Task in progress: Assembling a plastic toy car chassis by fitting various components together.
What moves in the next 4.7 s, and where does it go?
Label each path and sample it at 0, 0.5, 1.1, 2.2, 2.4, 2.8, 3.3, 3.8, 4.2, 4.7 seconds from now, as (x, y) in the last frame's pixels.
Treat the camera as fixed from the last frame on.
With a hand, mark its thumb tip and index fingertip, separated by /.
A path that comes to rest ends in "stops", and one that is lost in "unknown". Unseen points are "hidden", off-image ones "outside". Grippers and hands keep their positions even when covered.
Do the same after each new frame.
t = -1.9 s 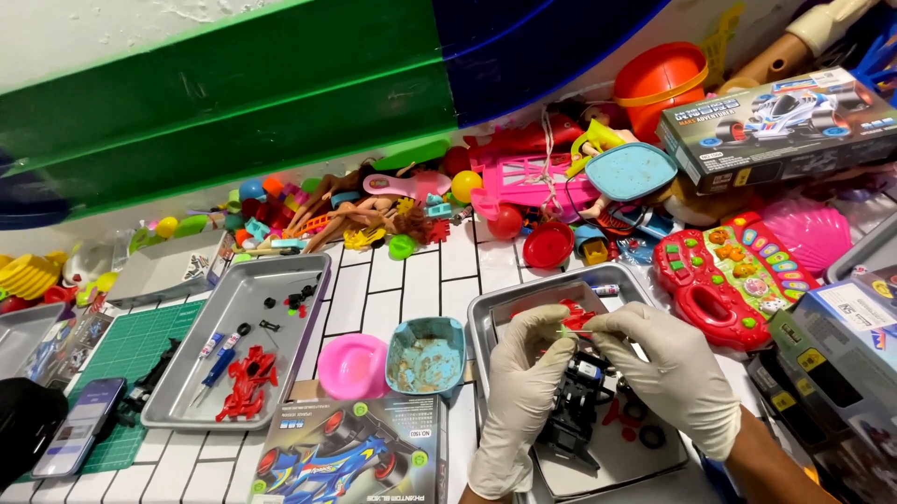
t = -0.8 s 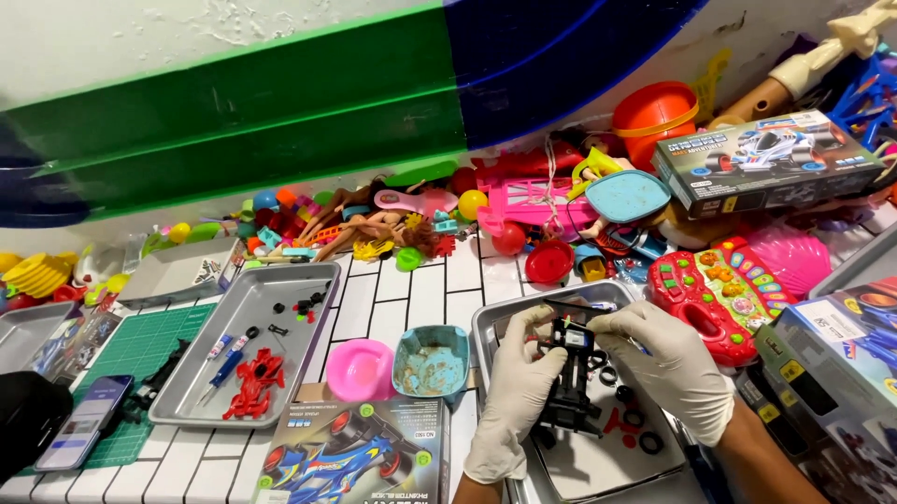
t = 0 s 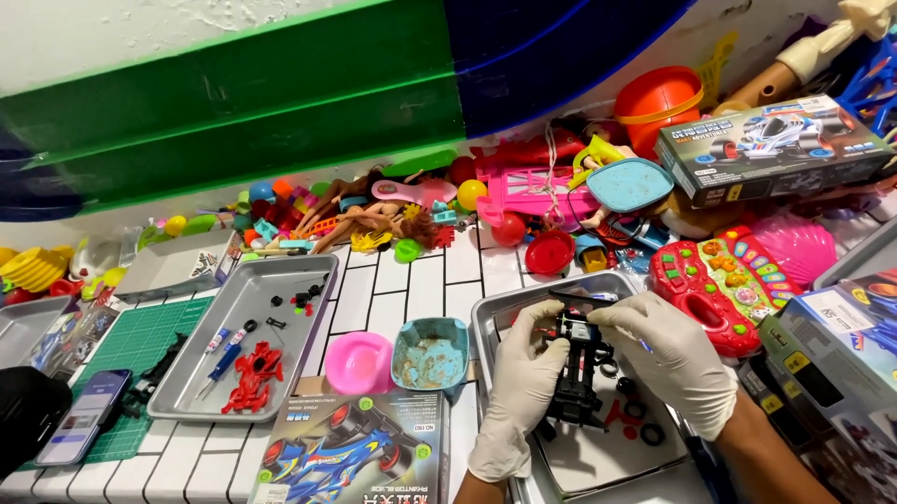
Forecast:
black toy car chassis: (577, 364) (581, 359) (592, 358) (570, 341) (524, 321) (515, 320) (507, 318) (573, 348) (579, 351) (582, 350)
small black toy wheel: (545, 431) (545, 431) (545, 431) (545, 431) (545, 431) (545, 431) (543, 427) (609, 314) (615, 320) (609, 321)
left hand: (567, 341)/(563, 308) (569, 339)/(560, 307) (550, 328)/(557, 322) (550, 326)/(538, 298) (501, 314)/(487, 293) (489, 316)/(475, 297) (482, 317)/(469, 297) (550, 330)/(549, 303) (562, 330)/(556, 299) (560, 331)/(557, 303)
right hand: (605, 329)/(592, 314) (605, 321)/(615, 317) (605, 324)/(603, 313) (603, 310)/(599, 291) (600, 345)/(596, 331) (598, 383)/(604, 373) (564, 450)/(559, 437) (621, 321)/(603, 301) (610, 320)/(599, 303) (609, 315)/(602, 299)

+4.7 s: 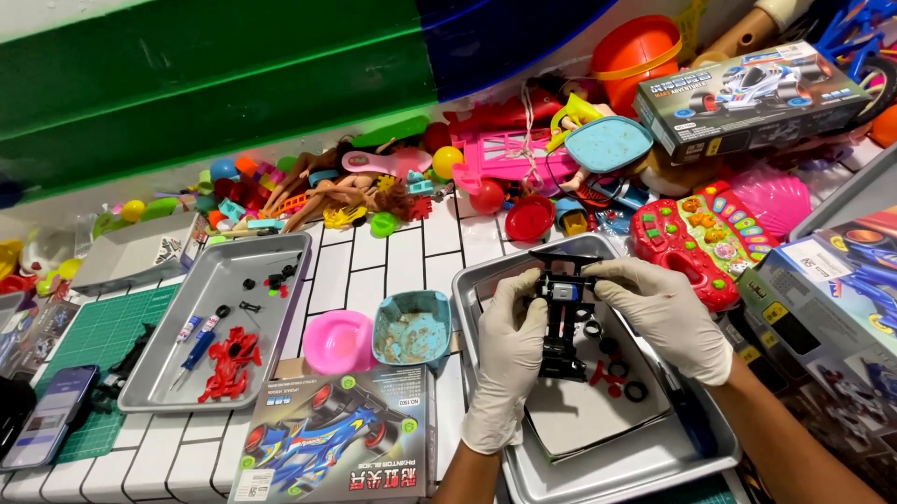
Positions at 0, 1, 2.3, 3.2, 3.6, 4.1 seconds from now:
black toy car chassis: (563, 316) (520, 289) (520, 268) (539, 281) stops
small black toy wheel: (593, 329) (587, 326) (635, 260) (576, 307) stops
left hand: (541, 299)/(537, 270) (501, 297)/(468, 274) (503, 286)/(481, 271) (546, 304)/(538, 274) (543, 302)/(531, 270) (549, 306)/(532, 277)
right hand: (590, 280)/(583, 263) (603, 347)/(610, 338) (644, 255)/(627, 249) (587, 305)/(576, 295) (585, 304)/(573, 295) (573, 312)/(577, 295)

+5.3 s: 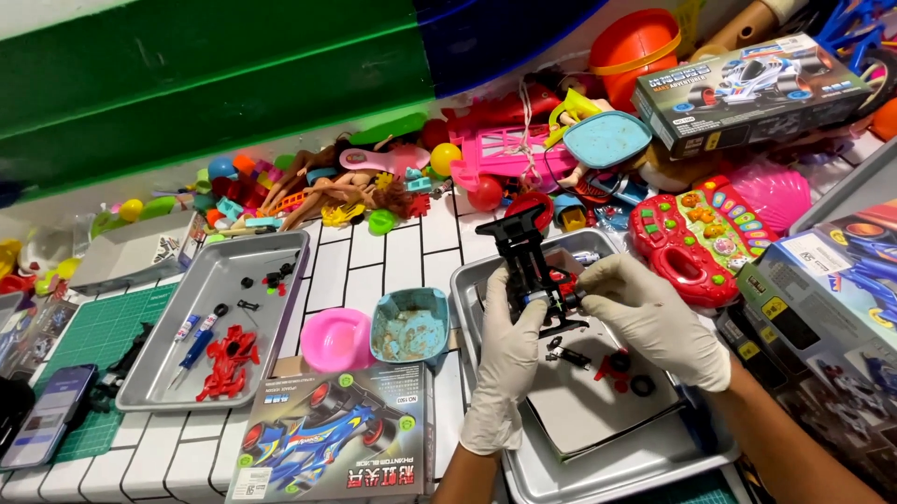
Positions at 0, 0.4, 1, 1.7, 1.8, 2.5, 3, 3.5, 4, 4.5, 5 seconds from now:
black toy car chassis: (533, 272) (533, 268) (537, 270) (519, 263) (508, 262) (488, 263) (606, 340) (566, 318) (569, 334) stops
left hand: (541, 298)/(520, 262) (542, 295)/(523, 258) (534, 299)/(526, 263) (535, 289)/(514, 260) (520, 282)/(496, 259) (510, 299)/(486, 277) (560, 295)/(591, 303) (547, 288)/(542, 268) (577, 306)/(558, 280) stops
right hand: (577, 302)/(581, 275) (574, 303)/(572, 278) (587, 314)/(581, 292) (587, 280)/(576, 261) (584, 305)/(580, 284) (590, 284)/(564, 279) (634, 259)/(611, 276) (585, 288)/(579, 257) (576, 296)/(578, 265) (580, 296)/(577, 273) (574, 296)/(575, 276)

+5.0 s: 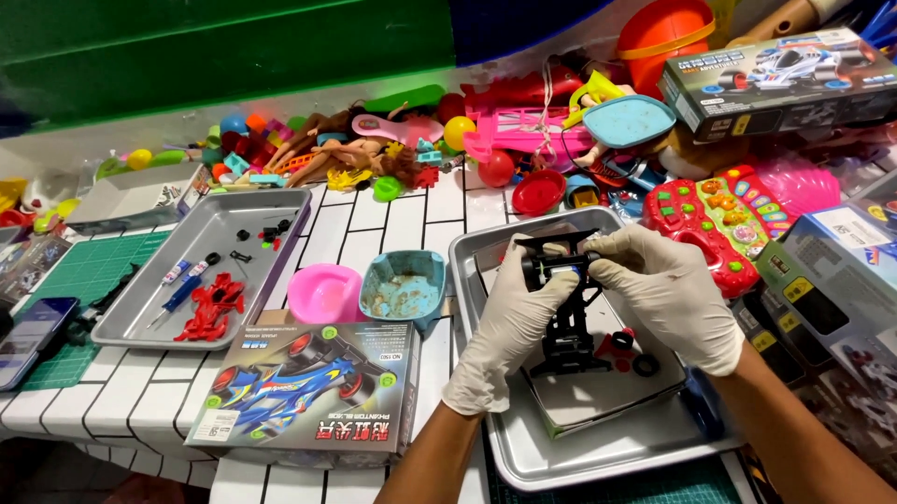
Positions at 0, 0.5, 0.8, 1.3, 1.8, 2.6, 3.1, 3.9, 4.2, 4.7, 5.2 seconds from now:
black toy car chassis: (563, 302) (520, 272) (492, 248) (591, 268) (546, 272) (482, 242) (456, 241) (473, 241) (476, 241) (532, 260) (577, 302)
thin metal axle: hidden hidden hidden hidden hidden (582, 303) (604, 316) hidden hidden hidden hidden
left hand: (582, 273)/(561, 249) (516, 238)/(494, 226) (479, 220)/(459, 220) (467, 226)/(545, 242) (535, 245)/(531, 227) (461, 230)/(458, 218) (424, 230)/(423, 224) (450, 226)/(443, 212) (456, 228)/(454, 216) (514, 236)/(511, 218) (576, 266)/(572, 240)
right hand: (579, 263)/(583, 243) (595, 285)/(592, 270) (572, 345)/(578, 328) (645, 228)/(636, 220) (601, 245)/(595, 230) (581, 299)/(575, 291) (567, 281)/(549, 267) (612, 307)/(599, 306) (603, 312)/(598, 310) (600, 272)/(593, 271) (582, 259)/(586, 258)

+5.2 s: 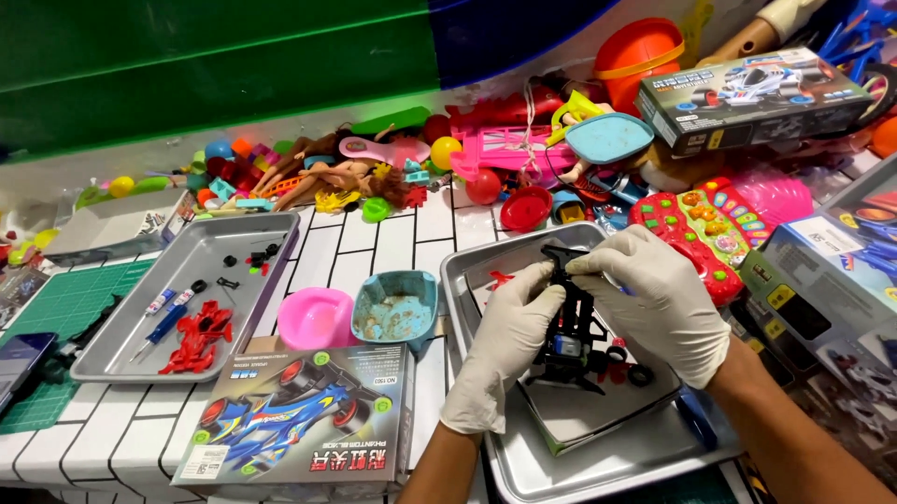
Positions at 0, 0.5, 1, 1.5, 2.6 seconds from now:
left hand: (566, 283)/(561, 258) (573, 285)/(569, 260) (572, 286)/(568, 259) (567, 280)/(568, 263) (569, 286)/(567, 276)
right hand: (571, 277)/(576, 275) (568, 282)/(572, 281) (572, 280)/(575, 284) (577, 283)/(575, 286) (557, 272)/(562, 236)

